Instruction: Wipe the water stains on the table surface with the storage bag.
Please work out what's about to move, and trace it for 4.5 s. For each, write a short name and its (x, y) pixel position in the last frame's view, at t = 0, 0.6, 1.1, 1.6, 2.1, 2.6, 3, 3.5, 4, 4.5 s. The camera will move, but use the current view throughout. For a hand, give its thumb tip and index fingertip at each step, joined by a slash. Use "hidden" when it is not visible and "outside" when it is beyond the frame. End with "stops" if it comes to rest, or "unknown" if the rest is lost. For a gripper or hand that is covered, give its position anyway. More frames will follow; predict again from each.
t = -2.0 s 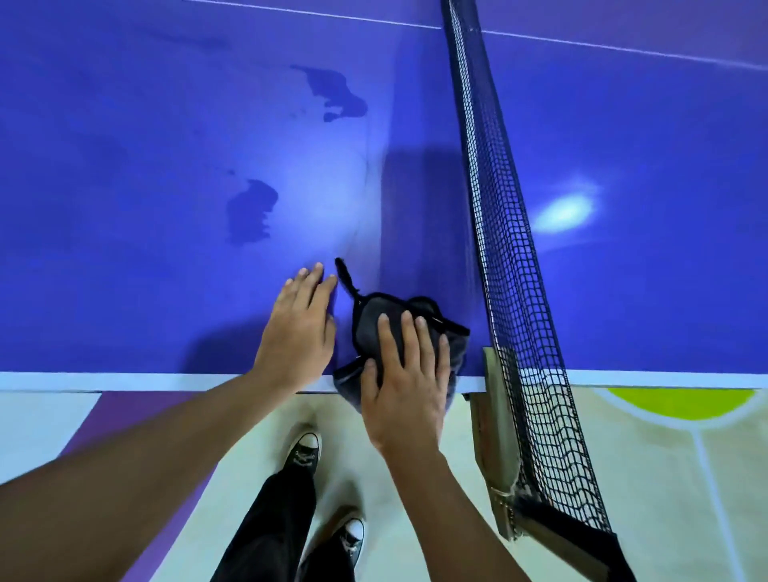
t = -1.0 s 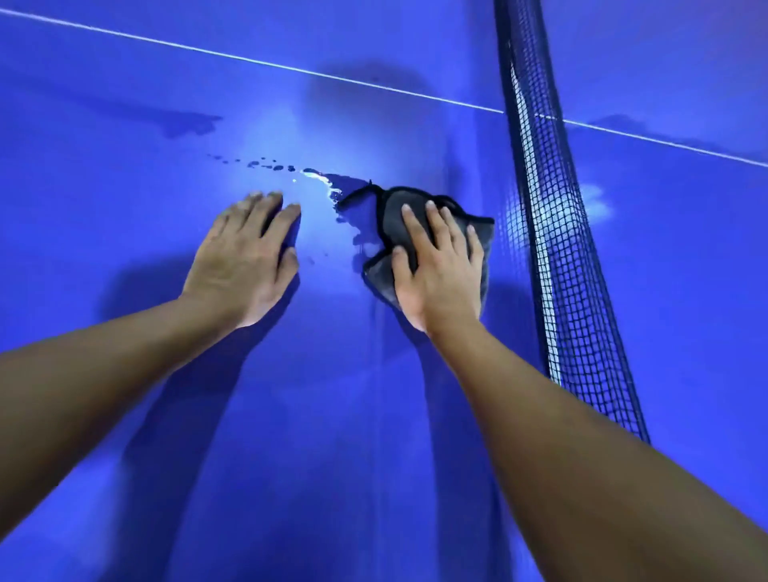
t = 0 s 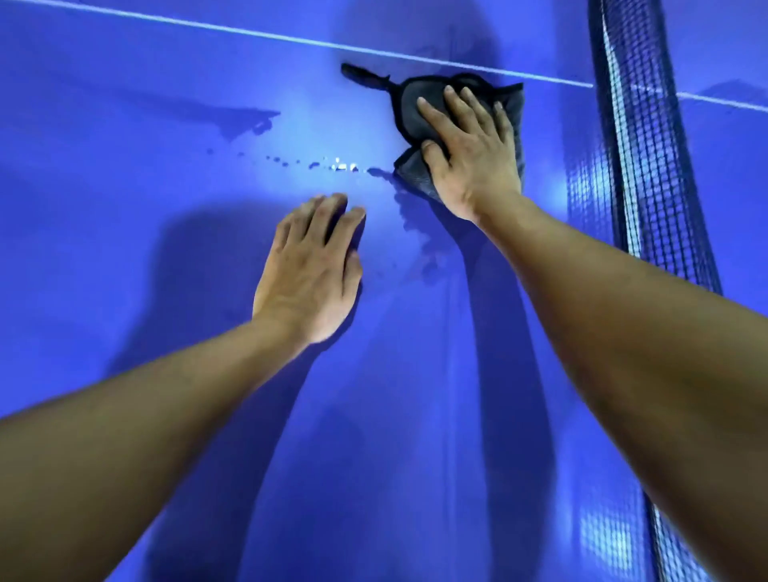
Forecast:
dark gray fabric storage bag with loop: (460, 134) (423, 390) outside outside (361, 209) (389, 59) (341, 143) (245, 446) outside (203, 362)
left hand: (348, 251)/(349, 215) (267, 444)/(271, 392) outside outside/(184, 542) (228, 242)/(233, 199) (230, 233)/(233, 189) (222, 235)/(231, 199) (111, 440)/(129, 391) outside (22, 358)/(33, 307)
right hand: (431, 142)/(427, 102) (390, 409)/(388, 349) outside outside/(279, 544) (328, 211)/(342, 166) (361, 58)/(370, 24) (307, 150)/(312, 105) (202, 463)/(216, 394) outside (164, 367)/(177, 304)

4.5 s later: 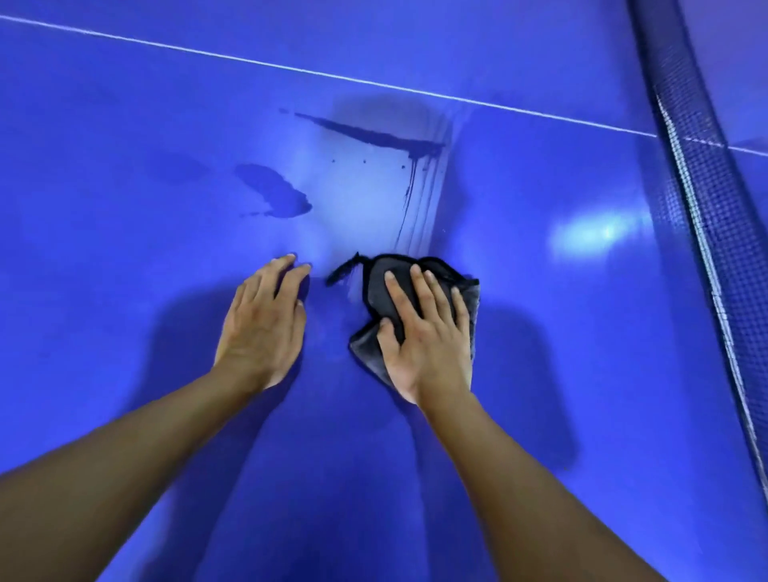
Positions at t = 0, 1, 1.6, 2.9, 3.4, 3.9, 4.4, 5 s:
dark gray fabric storage bag with loop: (416, 318) (406, 130) (317, 335) (330, 187) (343, 166) (456, 135) (665, 182) (375, 189)
left hand: (289, 308)/(297, 273) (295, 246)/(298, 226) (219, 368)/(229, 333) (201, 262)/(211, 236) (285, 259)/(297, 232) (402, 257)/(400, 234) (436, 252)/(428, 232) (387, 305)/(377, 280)
right hand: (390, 320)/(397, 275) (383, 136)/(381, 106) (288, 355)/(280, 309) (307, 185)/(316, 152) (317, 167)/(327, 134) (438, 132)/(445, 105) (643, 174)/(661, 156) (354, 204)/(348, 169)

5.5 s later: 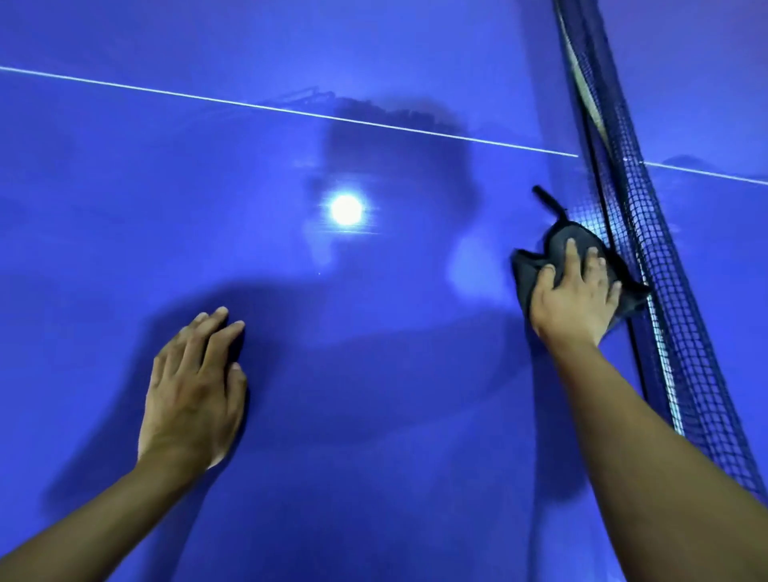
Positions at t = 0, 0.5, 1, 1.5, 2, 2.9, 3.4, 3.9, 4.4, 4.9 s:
dark gray fabric storage bag with loop: (576, 277) (261, 249) (522, 290) (542, 317) (133, 355) (609, 428) (143, 443) (575, 498) (395, 507) (232, 574)
left hand: (232, 366)/(232, 329) (232, 367)/(233, 336) (227, 367)/(233, 330) (193, 438)/(195, 387) (171, 568)/(170, 503) (173, 560)/(178, 497) outside outside outside outside
right hand: (549, 269)/(576, 244) (231, 267)/(232, 223) (497, 300)/(508, 263) (512, 316)/(536, 280) (96, 392)/(93, 339) (574, 427)/(598, 380) (97, 489)/(104, 420) (542, 502)/(566, 448) (354, 519)/(376, 455) outside/(202, 533)

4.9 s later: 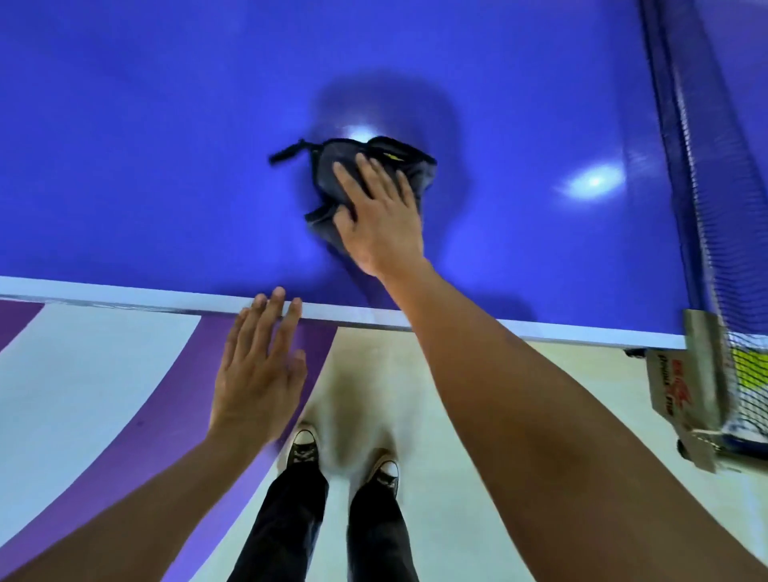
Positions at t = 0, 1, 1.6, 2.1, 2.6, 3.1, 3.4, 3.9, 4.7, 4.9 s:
dark gray fabric storage bag with loop: (368, 193) (384, 240) (578, 280) (543, 275) (283, 251) (608, 263) (561, 182) (548, 151) (250, 230) (155, 254)
left hand: (293, 349)/(288, 301) (265, 359)/(261, 305) (279, 367)/(258, 315) (285, 366)/(256, 312) (237, 370)/(238, 329) (355, 300)/(356, 263) (367, 281)/(363, 247) (366, 282)/(361, 246) (123, 293)/(124, 257) (63, 295)/(69, 259)
right hand: (345, 211)/(345, 170) (352, 258)/(359, 214) (556, 292)/(565, 254) (510, 279)/(536, 243) (264, 271)/(253, 229) (585, 258)/(611, 232) (529, 175)/(560, 151) (525, 155)/(545, 130) (215, 248)/(232, 202) (112, 281)/(125, 230)

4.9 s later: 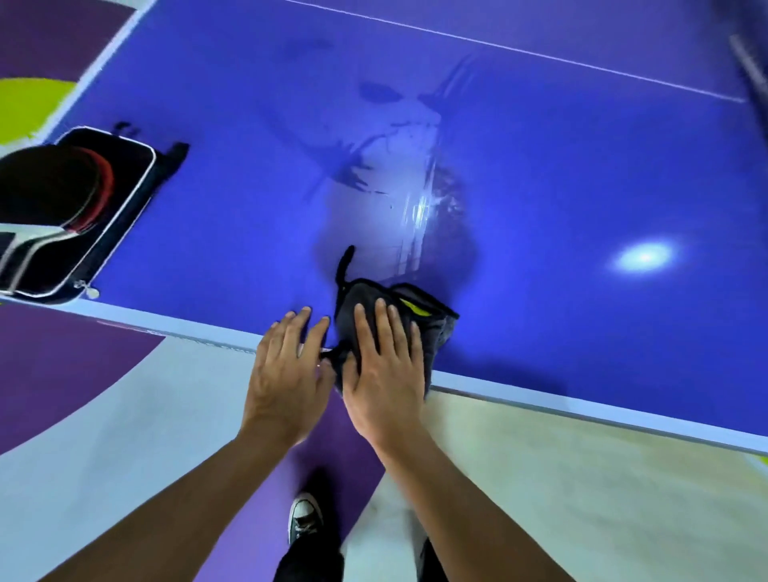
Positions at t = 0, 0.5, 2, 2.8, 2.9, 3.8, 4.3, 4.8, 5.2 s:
dark gray fabric storage bag with loop: (390, 332) (405, 246) (421, 79) (348, 238) (338, 268) (333, 172) (377, 56) (350, 39) (286, 91)
left hand: (320, 362)/(317, 329) (314, 286)/(316, 265) (342, 81)/(341, 66) (254, 231)/(257, 208) (246, 260)/(249, 234) (236, 146)/(242, 128) (241, 92)/(240, 76) (241, 89)/(242, 77) (223, 84)/(232, 73)
right hand: (355, 353)/(366, 309) (379, 250)/(393, 215) (398, 80)/(408, 58) (317, 244)/(336, 208) (305, 277)/(325, 239) (310, 179)/(312, 148) (356, 54)/(364, 36) (330, 41)/(332, 20) (265, 93)/(265, 69)

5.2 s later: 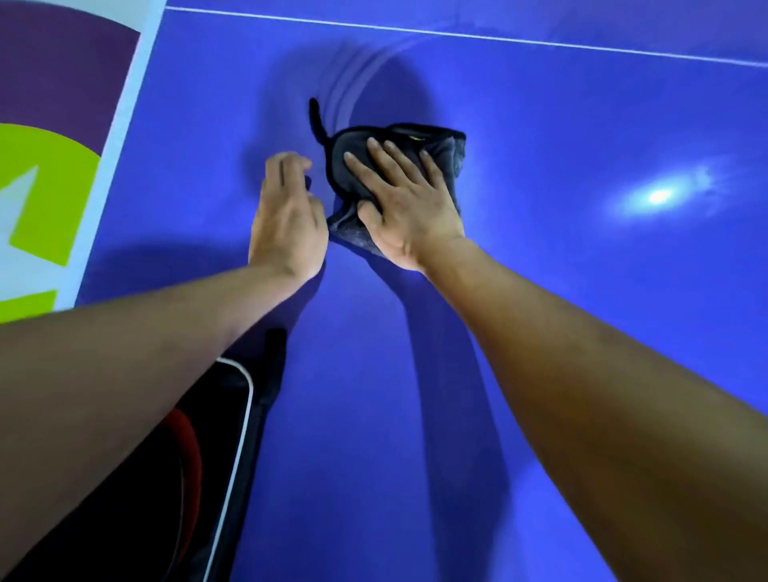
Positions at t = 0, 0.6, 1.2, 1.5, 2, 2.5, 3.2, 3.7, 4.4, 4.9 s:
dark gray fabric storage bag with loop: (395, 187) (419, 550) (364, 468) (344, 458) (356, 260) (352, 261) (357, 258) (350, 263) (115, 241) (289, 171)
left hand: (301, 197)/(306, 170) (335, 494)/(341, 430) (161, 563)/(176, 488) (90, 407)/(106, 351) (122, 423)/(171, 370) (226, 560)/(244, 463) (226, 514)/(234, 452) (200, 496)/(204, 419) (132, 433)/(138, 383) (92, 299)/(116, 273)
right hand: (366, 199)/(355, 154) (372, 581)/(374, 497) (312, 486)/(326, 414) (296, 486)/(310, 415) (319, 274)/(334, 223) (317, 274)/(332, 224) (319, 272)/(333, 219) (317, 278)/(320, 226) (107, 282)/(75, 242) (248, 187)/(263, 141)

